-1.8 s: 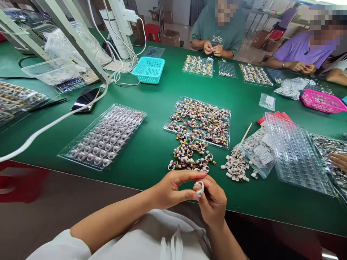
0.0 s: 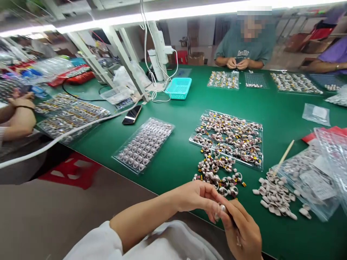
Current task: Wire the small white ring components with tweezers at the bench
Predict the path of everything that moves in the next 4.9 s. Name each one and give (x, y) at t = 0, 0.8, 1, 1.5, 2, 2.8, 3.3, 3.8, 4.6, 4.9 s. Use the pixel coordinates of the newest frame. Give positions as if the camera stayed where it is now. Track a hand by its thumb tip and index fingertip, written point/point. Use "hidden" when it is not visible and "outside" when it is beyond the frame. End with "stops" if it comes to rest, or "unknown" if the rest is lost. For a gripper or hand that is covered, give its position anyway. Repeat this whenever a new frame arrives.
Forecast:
white ring component with wiring: (220, 212) (158, 124) (160, 125) (166, 126) stops
white ring component with wiring: (232, 192) (232, 192) (232, 192) (225, 190) (231, 197) (225, 199) (224, 199) (226, 199) (226, 195) (226, 195)
metal tweezers: (236, 233) (235, 218) (244, 216) (240, 197) (249, 203) (243, 208) (242, 202) (247, 202) (246, 208) (246, 211)
left hand: (221, 214)/(222, 206) (163, 124)/(165, 125) (161, 127)/(164, 127) (216, 201)/(225, 200) (231, 204)/(233, 191) (225, 201)/(227, 198) (223, 200)/(224, 196) (226, 205)/(226, 200) (225, 193)/(224, 203) (224, 199)/(225, 199)
right hand: (223, 213)/(219, 197) (224, 210)/(220, 198) (235, 209)/(229, 198) (237, 193)/(235, 191) (235, 204)/(233, 203) (229, 207)/(227, 197) (230, 202)/(226, 195) (235, 199)/(233, 193) (230, 206)/(229, 196) (233, 203)/(230, 198)

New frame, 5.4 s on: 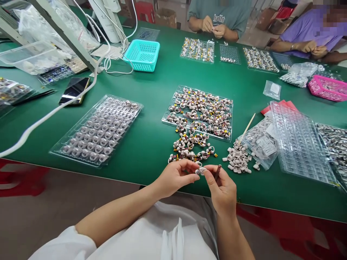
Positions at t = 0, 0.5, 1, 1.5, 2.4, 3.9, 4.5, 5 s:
white ring component with wiring: (201, 170) (213, 182) (289, 188) (285, 184) stops
white ring component with wiring: hidden hidden hidden hidden (196, 164) (197, 167) (198, 169) (199, 171)
metal tweezers: (217, 173) (227, 178) (311, 195) (310, 195) hidden (210, 175) (212, 171) (213, 171)
left hand: (201, 177)/(199, 170) (212, 182)/(215, 177) (213, 182)/(213, 175) (203, 180)/(203, 172) (188, 168)/(191, 166) (195, 165)/(193, 168) (199, 169)/(199, 163) (199, 172)/(200, 166)
right hand: (206, 172)/(203, 170) (219, 179)/(214, 180) (296, 188)/(290, 188) (301, 189)/(297, 190) (218, 155)/(215, 149) (199, 175)/(198, 164) (204, 170)/(200, 169) (203, 171)/(201, 168)

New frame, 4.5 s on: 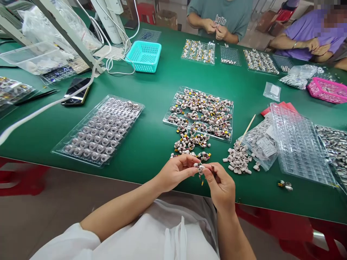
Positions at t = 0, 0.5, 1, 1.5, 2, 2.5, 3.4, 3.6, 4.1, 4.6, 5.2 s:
metal tweezers: (213, 171) (214, 172) (211, 171) (210, 172) (211, 183) (209, 181) (213, 175) (213, 176) (214, 176) (213, 178) (207, 184)
left hand: (200, 170)/(200, 164) (200, 173)/(201, 166) (198, 173)/(201, 167) (197, 171)/(202, 168) (199, 176)/(199, 172) (195, 176)/(199, 172) (198, 174)/(201, 171) (199, 174)/(200, 171) (199, 175)/(199, 171) (198, 176)/(199, 171) (195, 173)/(196, 172)
right hand: (205, 171)/(201, 169) (205, 172)/(202, 169) (204, 172)/(200, 170) (204, 172)/(199, 170) (200, 179)/(200, 174) (198, 179)/(196, 174) (200, 174)/(199, 172) (200, 173)/(199, 171) (201, 174)/(202, 171) (200, 175)/(201, 172) (198, 178)/(195, 173)

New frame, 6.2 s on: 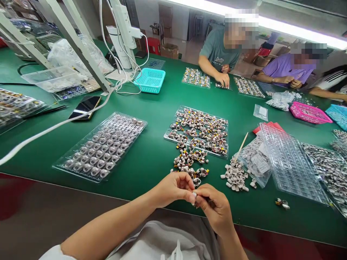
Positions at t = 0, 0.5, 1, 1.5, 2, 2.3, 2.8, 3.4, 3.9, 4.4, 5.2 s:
white ring component with wiring: (195, 196) (197, 196) (193, 203) (199, 187) (195, 181) (196, 182) (198, 187) (198, 184) (198, 185) (196, 186) (196, 190)
metal tweezers: hidden hidden hidden (212, 185) (222, 191) (211, 189) (212, 189) (211, 194) (212, 194) (210, 193) (206, 194)
left hand: (197, 202)/(192, 189) (197, 199)/(199, 196) (199, 206)/(197, 207) (195, 185)/(204, 185) (198, 179)/(197, 174) (198, 183)/(199, 178) (193, 184)/(201, 181) (199, 183)/(200, 180) (205, 186)/(200, 184) (204, 187)/(198, 183) (204, 193)/(199, 190)
right hand: (197, 198)/(192, 197) (203, 200)/(196, 194) (197, 203)/(192, 198) (206, 191)/(202, 189) (210, 190)/(208, 188) (201, 187)/(201, 183) (203, 190)/(200, 190) (206, 191)/(204, 187) (202, 190)/(201, 190) (202, 192)/(198, 190) (201, 196)/(197, 196)

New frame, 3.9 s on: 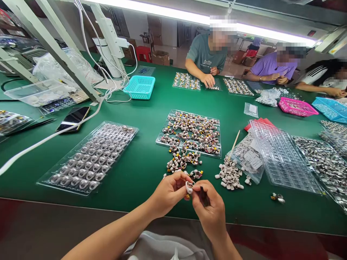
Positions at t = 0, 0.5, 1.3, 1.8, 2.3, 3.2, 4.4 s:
white ring component with wiring: (190, 187) (187, 188) (188, 192) (192, 189) (192, 187) (189, 185) (186, 195)
metal tweezers: (204, 195) (202, 194) (198, 195) (201, 188) (201, 187) (198, 187) (185, 214)
left hand: (196, 187)/(192, 186) (195, 188)/(190, 186) (196, 194)/(192, 193) (193, 190)/(196, 187) (190, 194)/(191, 190) (187, 192)/(188, 189) (186, 198)/(187, 196)
right hand: (195, 192)/(193, 192) (194, 194)/(190, 193) (194, 198)/(189, 199) (195, 189)/(194, 192) (193, 190)/(193, 192) (189, 188)/(188, 191) (190, 207)/(181, 201)

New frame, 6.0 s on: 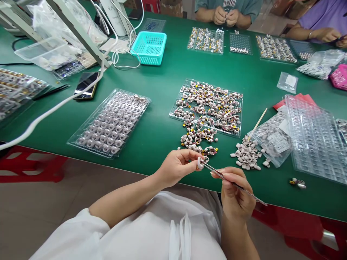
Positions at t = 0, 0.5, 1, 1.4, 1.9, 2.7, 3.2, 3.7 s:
white ring component with wiring: (201, 163) (199, 163) (200, 165) (202, 167) (205, 168) (205, 170) (201, 161) (202, 166)
metal tweezers: (235, 183) (226, 186) (235, 175) (218, 167) (221, 168) (220, 165) (225, 168) (213, 167)
left hand: (204, 165)/(204, 160) (202, 162)/(204, 160) (202, 164)/(205, 166) (205, 167)/(210, 162) (207, 169)/(210, 164) (207, 170)/(212, 166) (203, 159)/(205, 156) (205, 164)/(209, 161)
right hand: (227, 181)/(225, 177) (221, 185)/(219, 182) (223, 172)/(216, 168) (204, 167)/(206, 163) (208, 167)/(209, 169) (206, 167)/(210, 170) (215, 170)/(211, 167) (203, 170)/(201, 171)

